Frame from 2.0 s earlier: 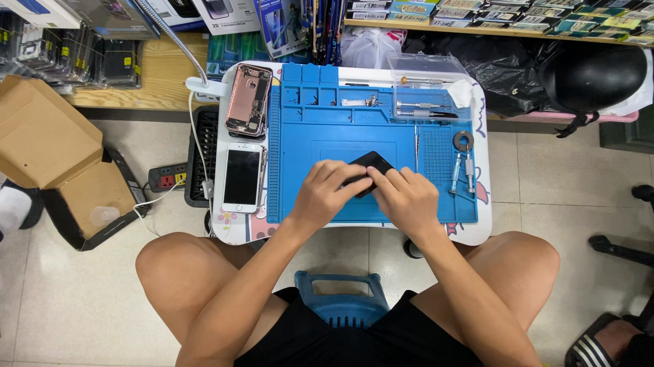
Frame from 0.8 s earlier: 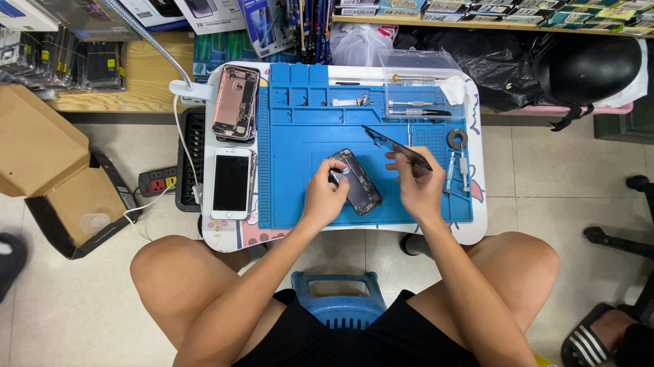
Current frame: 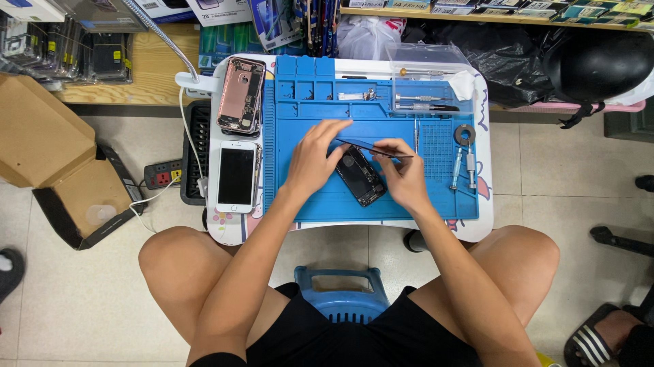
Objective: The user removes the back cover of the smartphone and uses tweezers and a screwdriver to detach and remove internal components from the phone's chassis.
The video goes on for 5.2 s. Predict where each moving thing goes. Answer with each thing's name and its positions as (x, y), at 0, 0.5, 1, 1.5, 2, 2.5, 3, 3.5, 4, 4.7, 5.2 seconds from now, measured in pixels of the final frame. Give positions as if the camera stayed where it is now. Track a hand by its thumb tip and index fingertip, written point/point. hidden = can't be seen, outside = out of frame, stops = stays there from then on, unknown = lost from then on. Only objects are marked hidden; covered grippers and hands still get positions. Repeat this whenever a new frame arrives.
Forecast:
black phone screen panel: (374, 149) (377, 145) (371, 141) (366, 138) (373, 147) (373, 150) (373, 148) stops
black phone chassis: (359, 175) (359, 174) (362, 167) stops
left hand: (345, 147)/(353, 122) (347, 140)/(354, 139) (340, 140)/(346, 141) (333, 143)/(336, 144) (339, 146)/(340, 146) (340, 147)/(340, 147) (342, 145)/(341, 148) (344, 143)/(344, 147) stops
right hand: (380, 151)/(375, 146) (375, 168)/(383, 154) (372, 191)/(382, 160) (376, 170)/(382, 152) (386, 162)/(386, 159) (387, 161)/(385, 160) (385, 158)/(388, 164) (385, 155)/(389, 161) (378, 162)/(379, 164) stops

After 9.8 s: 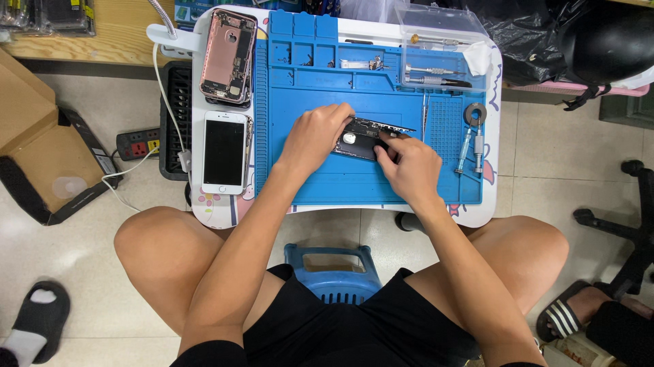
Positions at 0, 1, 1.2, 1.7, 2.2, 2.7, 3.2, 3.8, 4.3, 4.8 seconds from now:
right hand: (379, 148)/(379, 138) (383, 150)/(379, 142) (374, 151)/(378, 142) (352, 147)/(351, 130) (339, 150)/(339, 128) (338, 150)/(341, 128) (338, 151)/(340, 131) (337, 151)/(340, 130) (340, 156)/(343, 135) (372, 133)/(375, 124)

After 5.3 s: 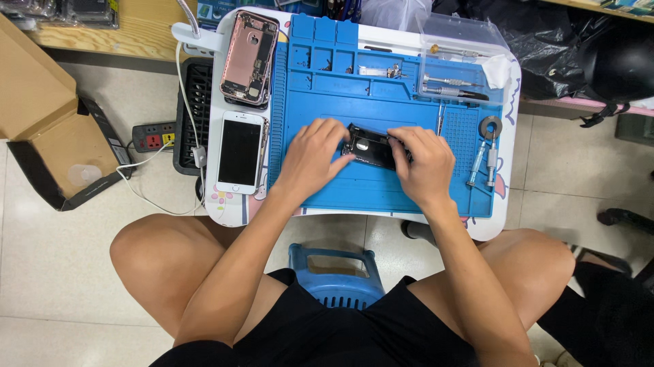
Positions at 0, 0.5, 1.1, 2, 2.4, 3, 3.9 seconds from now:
left hand: (349, 159)/(347, 141) (350, 158)/(350, 134) (354, 160)/(352, 139) (354, 161)/(348, 141) (351, 161)/(352, 137) (351, 161)/(359, 134) (351, 160)/(353, 136)

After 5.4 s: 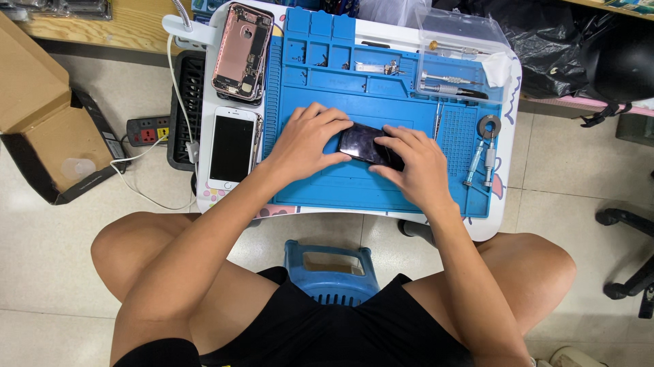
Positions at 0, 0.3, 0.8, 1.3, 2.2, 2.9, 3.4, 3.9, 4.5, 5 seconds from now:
black phone screen panel: (373, 147) (371, 146) (372, 146) (372, 146) (372, 145) (380, 140) (377, 151) (380, 148) (382, 152) (388, 145)
black phone chassis: (372, 152) (370, 151) (371, 151) (371, 151) (371, 150) (378, 145) (377, 152) (380, 149) (382, 153) (388, 146)
left hand: (347, 159)/(348, 130) (346, 158)/(349, 126) (346, 157)/(349, 125) (347, 156)/(350, 123) (348, 156)/(352, 125) (361, 139)/(367, 128) (361, 148)/(367, 145) (359, 145)/(366, 141) (373, 149)/(380, 147) (376, 142)/(388, 139)
right hand: (375, 166)/(376, 140) (375, 165)/(375, 142) (376, 165)/(374, 142) (376, 164)/(375, 141) (374, 164)/(373, 143) (391, 149)/(383, 136) (378, 156)/(375, 144) (385, 152)/(381, 142) (384, 154)/(380, 146) (400, 150)/(403, 142)

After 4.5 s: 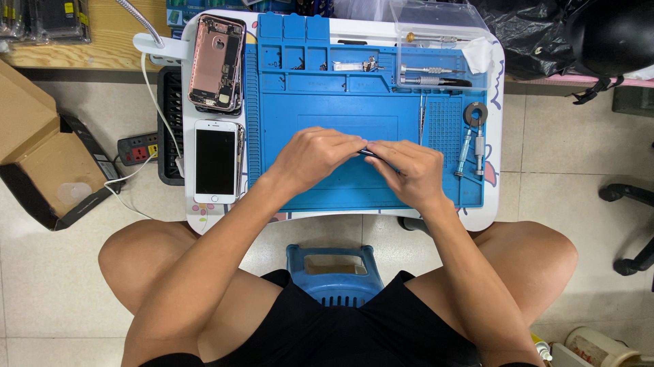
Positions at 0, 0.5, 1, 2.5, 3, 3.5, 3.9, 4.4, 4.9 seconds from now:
left hand: (357, 150)/(364, 147) (357, 142)/(369, 139) (360, 152)/(373, 150) (362, 164)/(369, 162) (353, 156)/(360, 157) (353, 153)/(360, 154) (353, 151)/(362, 149) (361, 168)/(351, 109) (365, 176)/(366, 114)
right hand: (368, 154)/(364, 146) (382, 149)/(384, 141) (368, 157)/(370, 152) (370, 155)/(367, 151) (368, 152)/(366, 146) (365, 149)/(366, 147) (364, 148)/(365, 144) (364, 165)/(367, 152) (366, 174)/(367, 130)

